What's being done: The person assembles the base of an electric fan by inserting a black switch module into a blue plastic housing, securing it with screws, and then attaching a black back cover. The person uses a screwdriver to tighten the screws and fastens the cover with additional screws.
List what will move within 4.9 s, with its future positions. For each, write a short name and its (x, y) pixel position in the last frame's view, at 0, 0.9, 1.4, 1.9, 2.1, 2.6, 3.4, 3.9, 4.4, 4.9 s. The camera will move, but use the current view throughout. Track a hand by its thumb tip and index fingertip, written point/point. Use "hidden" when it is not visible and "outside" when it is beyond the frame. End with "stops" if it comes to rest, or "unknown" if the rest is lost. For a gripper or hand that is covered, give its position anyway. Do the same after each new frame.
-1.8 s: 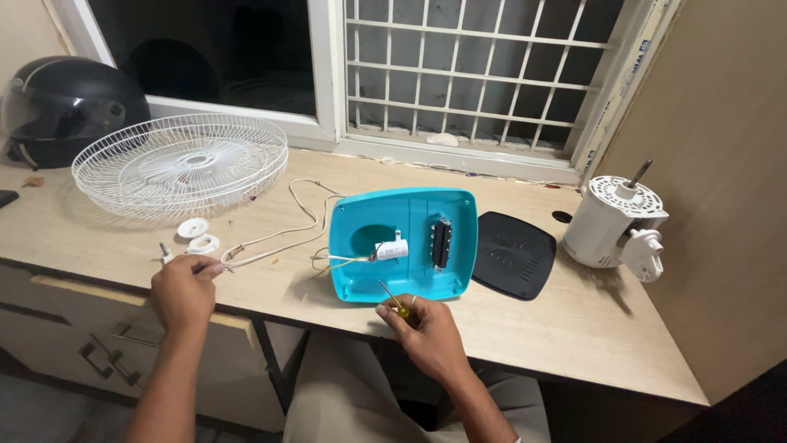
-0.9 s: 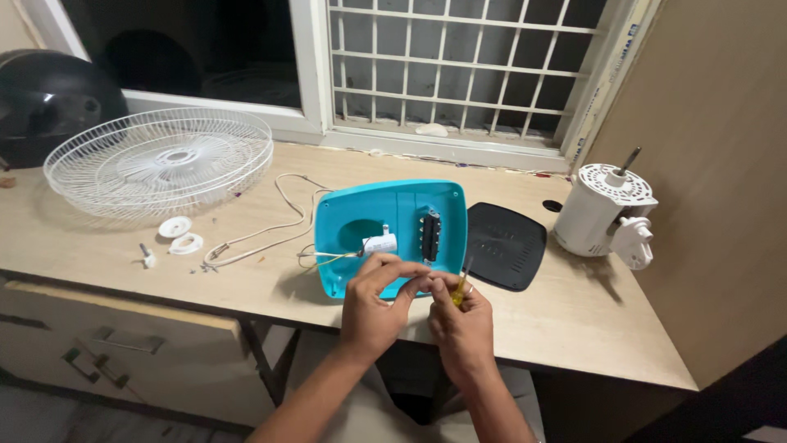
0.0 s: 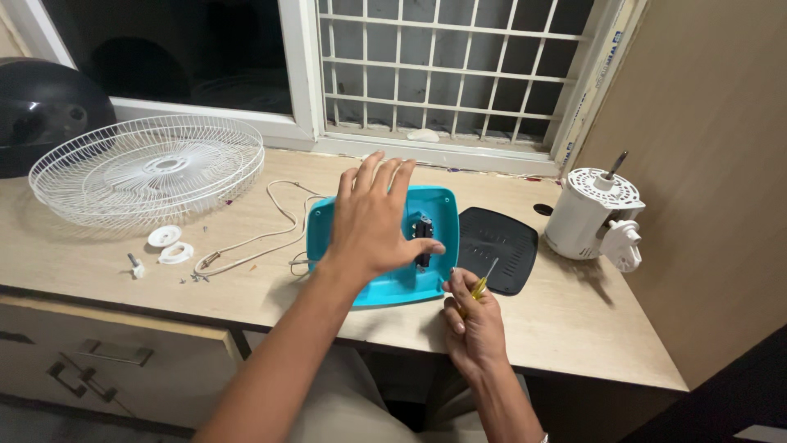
yellow-handled screwdriver: (481, 284) (437, 221) (434, 221) (430, 221) (434, 224) (433, 225) (436, 221) (433, 222) stops
left hand: (441, 248)/(408, 162) (419, 241)/(401, 191) stops
right hand: (460, 273)/(452, 273) (423, 220)/(430, 213) (422, 216)/(429, 210) (427, 222)/(432, 214) (423, 222)/(432, 211) (429, 224)/(429, 212) (423, 218)/(429, 207) (417, 218)/(431, 218) (426, 228)/(426, 212) (427, 223)/(431, 214)

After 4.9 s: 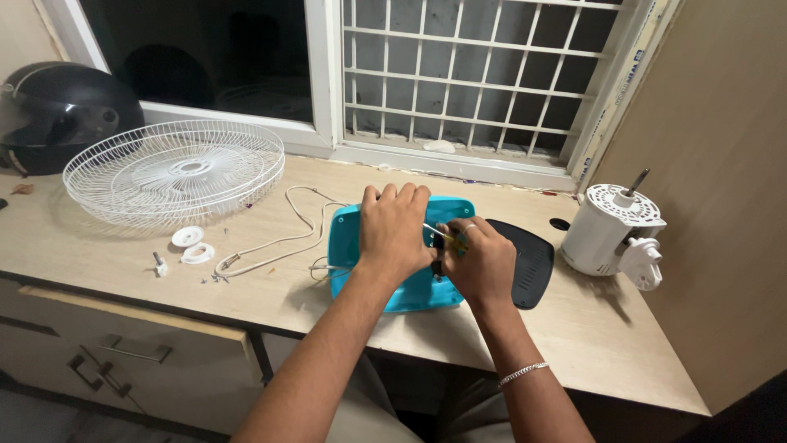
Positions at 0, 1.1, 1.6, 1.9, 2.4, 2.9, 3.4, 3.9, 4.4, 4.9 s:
yellow-handled screwdriver: (450, 240) (485, 272) (478, 263) (476, 260) (476, 259) (478, 250) (474, 247) (476, 249) stops
right hand: (446, 235)/(450, 226) (472, 264)/(474, 251) (466, 252)/(466, 242) (465, 250)/(465, 242) (458, 246)/(466, 242) (458, 244)/(470, 233) (450, 245)/(473, 234) (459, 240)/(474, 229) (458, 241)/(469, 239) (455, 238)/(464, 237)

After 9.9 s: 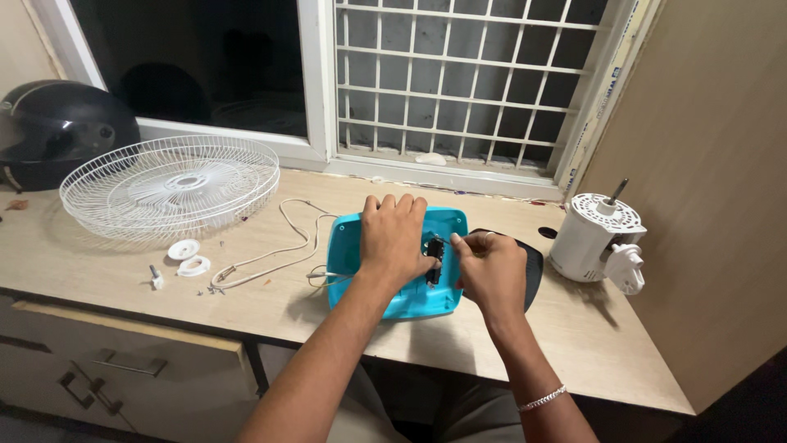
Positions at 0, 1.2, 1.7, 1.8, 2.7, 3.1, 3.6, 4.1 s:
yellow-handled screwdriver: hidden (436, 295) (404, 316) (405, 317) (451, 324) (464, 317) (465, 299) (454, 298)
small metal screw: hidden hidden hidden (200, 293) (357, 302) (433, 306) (440, 294) (435, 290)
left hand: (434, 263)/(417, 213) (301, 257)/(289, 242) (196, 299)/(195, 288) (195, 292)/(194, 284) (362, 294)/(360, 297) (432, 300)/(434, 305) (421, 308)/(421, 297) (423, 320)/(423, 289)
right hand: (453, 235)/(457, 244) (422, 296)/(422, 322) (389, 313)/(396, 336) (390, 313)/(397, 337) (429, 319)/(427, 313) (441, 315)/(437, 309) (442, 297)/(447, 294) (437, 294)/(440, 287)

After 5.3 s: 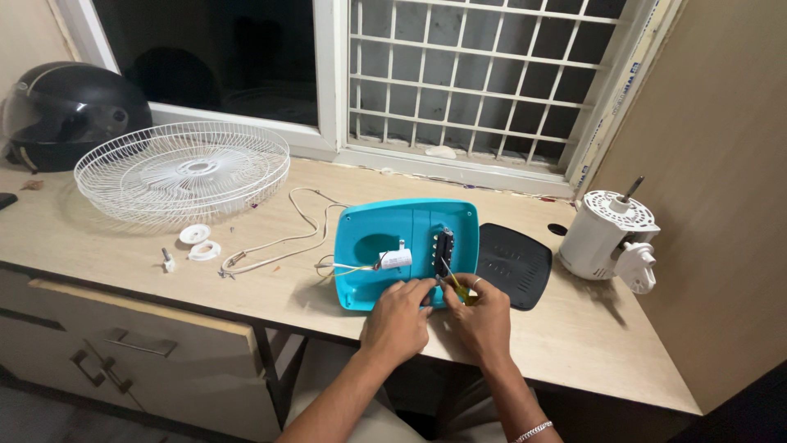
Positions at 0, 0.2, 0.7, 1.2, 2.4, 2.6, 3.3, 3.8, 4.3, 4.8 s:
yellow-handled screwdriver: (457, 287) (455, 288) (454, 287) (453, 288) (472, 316) (473, 315) (469, 309) (468, 315) (466, 305) (465, 306)
left hand: (428, 311)/(433, 284) (428, 311)/(433, 284) (427, 310)/(435, 285) (425, 311)/(430, 287) (437, 284)/(432, 279) (437, 287)/(433, 281) (440, 294)/(436, 284) (439, 283)/(434, 283) stops
right hand: (446, 286)/(451, 277) (443, 286)/(448, 276) (441, 287)/(446, 277) (442, 285)/(448, 278) (461, 307)/(465, 303) (461, 308)/(464, 302) (463, 301)/(464, 299) (450, 311)/(459, 294) (454, 299)/(459, 289) (451, 299)/(456, 294)

